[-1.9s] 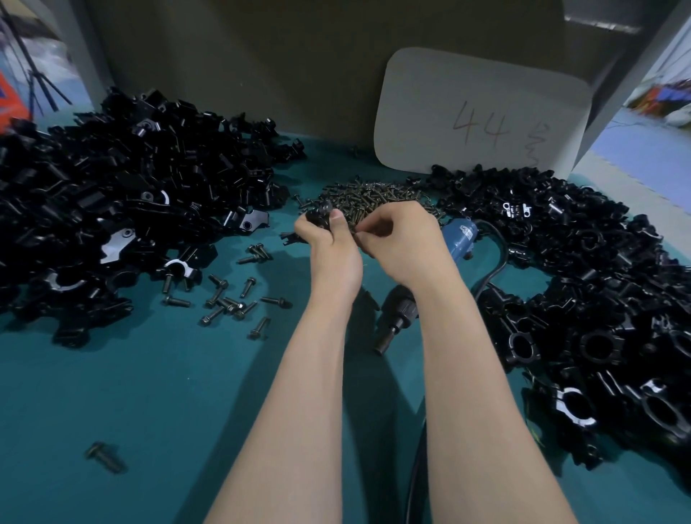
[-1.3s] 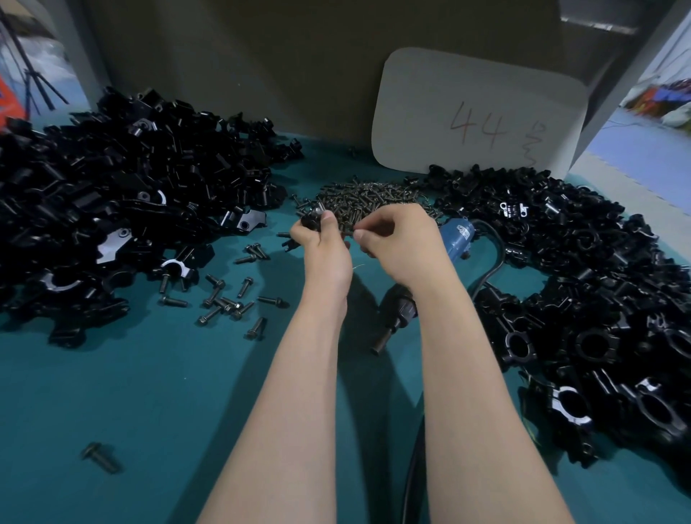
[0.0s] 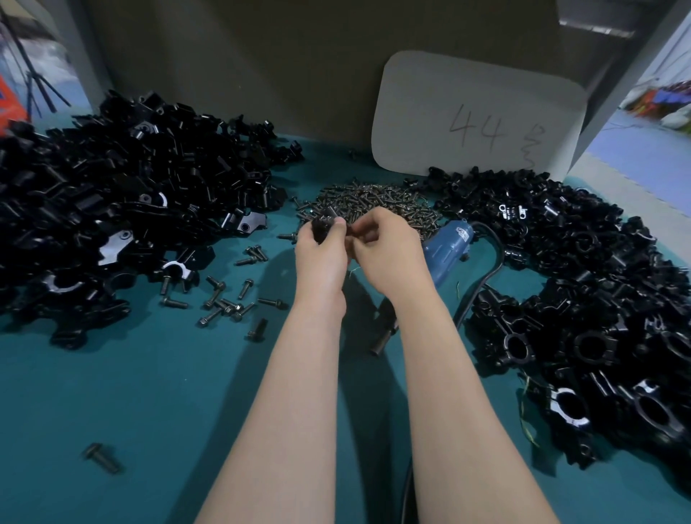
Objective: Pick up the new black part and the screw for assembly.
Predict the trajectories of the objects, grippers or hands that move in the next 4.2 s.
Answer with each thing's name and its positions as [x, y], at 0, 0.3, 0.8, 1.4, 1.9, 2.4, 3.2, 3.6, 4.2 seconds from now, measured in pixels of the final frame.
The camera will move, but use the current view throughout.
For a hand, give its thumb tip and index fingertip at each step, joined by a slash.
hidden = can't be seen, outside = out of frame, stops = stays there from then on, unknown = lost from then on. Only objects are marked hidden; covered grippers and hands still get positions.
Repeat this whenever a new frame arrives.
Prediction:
left hand: [339, 221]/[338, 220] [347, 213]/[350, 215] [342, 220]/[337, 221] [347, 218]/[345, 221] [347, 221]/[346, 219] [344, 221]/[338, 217] [354, 217]/[338, 212] [347, 221]/[336, 217] [348, 221]/[327, 211]
right hand: [349, 234]/[351, 229] [356, 227]/[358, 221] [369, 207]/[369, 212] [359, 235]/[356, 222] [369, 225]/[359, 221] [362, 231]/[363, 232] [365, 235]/[362, 234] [366, 231]/[365, 232] [354, 221]/[355, 238]

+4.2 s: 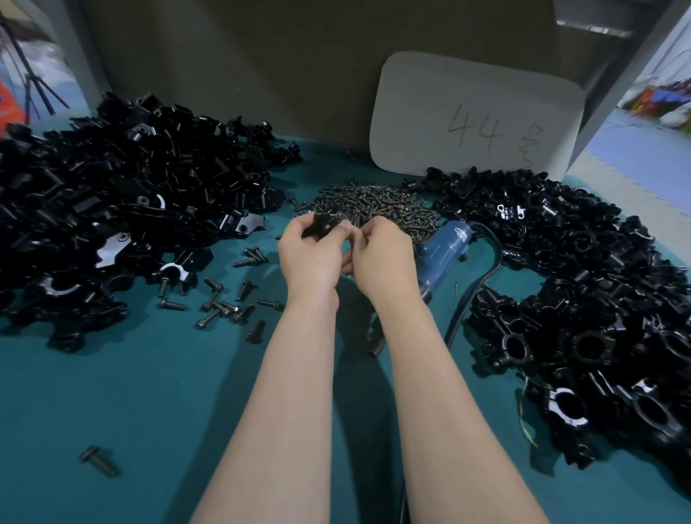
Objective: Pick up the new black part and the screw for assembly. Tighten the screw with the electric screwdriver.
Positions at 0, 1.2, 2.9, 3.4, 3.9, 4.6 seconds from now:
black clamp assembly: [327, 224] [329, 220] [314, 233] [319, 236] stops
blue electric screwdriver: [434, 263] [434, 263] [474, 232] [472, 230] [470, 229] [475, 218]
left hand: [345, 221]/[325, 212] [350, 218]/[334, 213] [328, 225]/[324, 229] [334, 234]/[330, 238] [336, 241]/[330, 246] [334, 242]/[326, 246]
right hand: [351, 222]/[352, 239] [356, 216]/[355, 246] [528, 190]/[498, 204] unknown

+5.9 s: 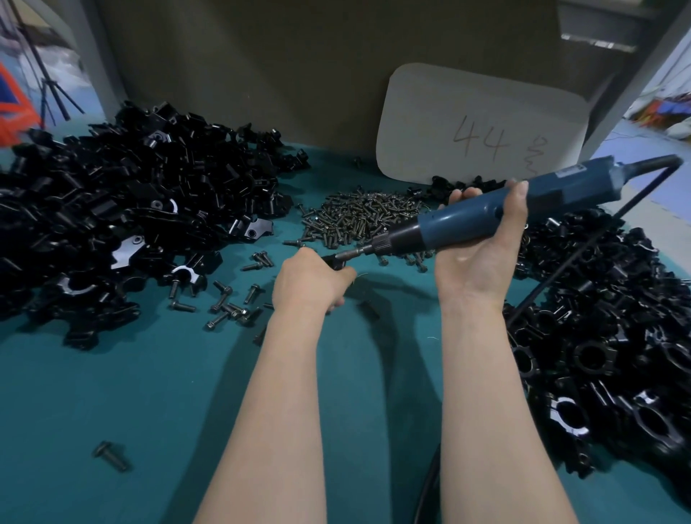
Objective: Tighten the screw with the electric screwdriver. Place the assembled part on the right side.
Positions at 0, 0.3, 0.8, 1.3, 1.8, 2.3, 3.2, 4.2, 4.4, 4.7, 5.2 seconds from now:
black clamp assembly: [330, 263] [334, 265] [338, 270] [337, 251] [308, 230] [310, 232] [303, 240] [303, 242] [307, 240] [313, 235] [323, 226]
blue electric screwdriver: [480, 216] [482, 216] [488, 211] [492, 212] [501, 220] [486, 213] [479, 188] [468, 187] [474, 180] [481, 175] [445, 257]
left hand: [345, 268]/[336, 276] [348, 271]/[336, 281] [355, 274]/[337, 289] [351, 254]/[345, 261] [320, 225]/[319, 230] [316, 222]/[320, 228] [314, 226]/[317, 235] [312, 231]/[318, 239] [316, 231]/[322, 239] [340, 250]/[339, 265] [348, 227]/[329, 211]
right hand: [509, 187]/[494, 180] [514, 185]/[501, 181] [520, 177]/[504, 174] [533, 176]/[508, 172] [542, 186]/[528, 186] [525, 178]/[515, 185] [475, 163]/[506, 162] [450, 161]/[486, 154] [457, 155]/[489, 146] [464, 129]/[472, 116] [427, 223]/[470, 199]

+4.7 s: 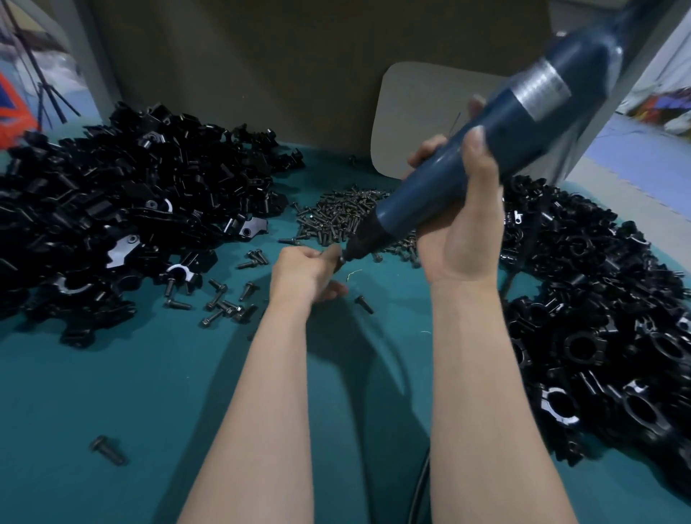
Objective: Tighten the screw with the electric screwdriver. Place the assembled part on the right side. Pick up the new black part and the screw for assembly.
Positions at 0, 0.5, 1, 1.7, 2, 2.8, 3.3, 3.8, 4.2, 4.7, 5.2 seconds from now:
black clamp assembly: [307, 232] [317, 223] [412, 212] [638, 317] [610, 288] hidden hidden hidden hidden hidden hidden
blue electric screwdriver: [464, 167] [437, 251] [420, 269] [419, 289] stops
black clamp body: hidden hidden hidden hidden hidden hidden [216, 210] [415, 186] [429, 185] [399, 199] [363, 213]
left hand: [334, 247]/[333, 261] [341, 223]/[323, 208] [431, 205]/[420, 194] [631, 324]/[632, 298] [602, 291]/[612, 269] [207, 211]/[205, 199] [224, 217]/[216, 205] [422, 197]/[423, 176] [430, 191]/[432, 190] [409, 193]/[410, 202] [363, 201]/[360, 204]
right hand: [449, 123]/[458, 110] [419, 218]/[462, 194] [409, 255]/[423, 237] [663, 325]/[668, 306] [662, 292]/[657, 267] [242, 223]/[240, 198] [247, 232]/[245, 219] [449, 165]/[429, 189] [455, 251]/[464, 230] [461, 246]/[483, 245] [418, 188]/[409, 191]

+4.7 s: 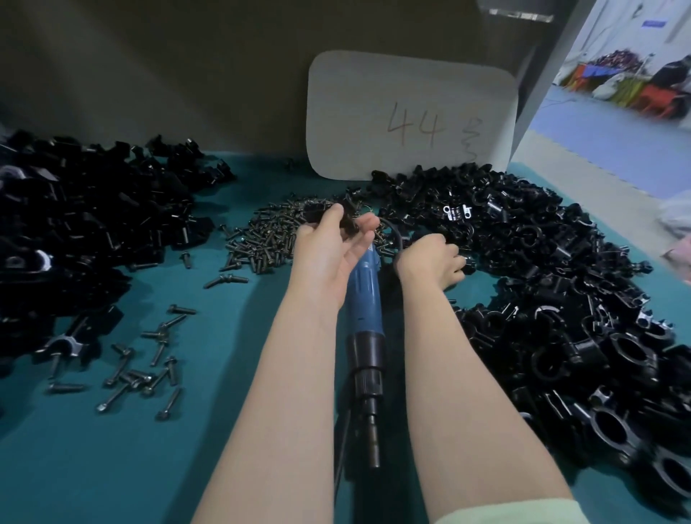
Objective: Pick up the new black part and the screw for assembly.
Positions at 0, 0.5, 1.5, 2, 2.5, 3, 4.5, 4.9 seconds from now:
black clamp body: [333, 214] [289, 239] [250, 255] [239, 255] [269, 249] [273, 247] [197, 265] [278, 249]
black half-ring clamp cap: hidden [330, 212] [290, 246] [270, 248] [281, 247] [283, 242] [217, 262] [288, 245]
left hand: [342, 207]/[347, 215] [286, 227]/[287, 226] [269, 243]/[257, 236] [242, 241]/[235, 234] [256, 252]/[274, 232] [285, 240]/[273, 224] [196, 248]/[212, 250] [287, 247]/[268, 229]
right hand: [412, 251]/[435, 246] [346, 205]/[335, 211] [304, 255]/[283, 213] [277, 239]/[289, 253] [289, 234]/[290, 256] [295, 244]/[284, 251] [263, 242]/[258, 245] [324, 256]/[306, 255]

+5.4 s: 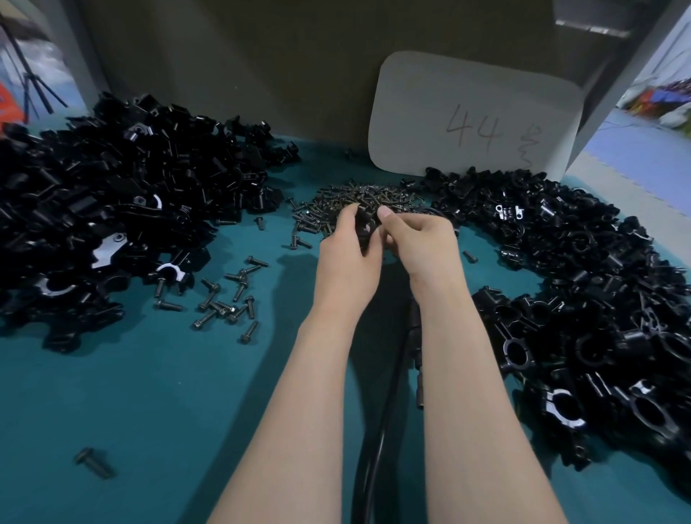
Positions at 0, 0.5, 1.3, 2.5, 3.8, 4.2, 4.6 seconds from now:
black clamp body: [362, 225] [361, 228] [342, 239] [350, 242] [342, 231] [341, 226] [333, 230]
black half-ring clamp cap: [369, 223] [368, 224] [353, 234] [357, 240] [351, 227] [348, 223] [343, 224]
metal screw: hidden hidden [363, 228] [360, 231] [354, 220] [352, 215] [346, 213]
left hand: [378, 223]/[358, 201] [380, 229]/[366, 212] [364, 232]/[343, 226] [366, 241]/[352, 236] [355, 227]/[345, 223] [348, 223]/[322, 200] [350, 220]/[325, 210]
right hand: [378, 209]/[371, 237] [377, 206]/[370, 221] [368, 213]/[368, 215] [371, 225]/[365, 226] [360, 217]/[357, 207] [362, 207]/[355, 207] [357, 207]/[347, 201]

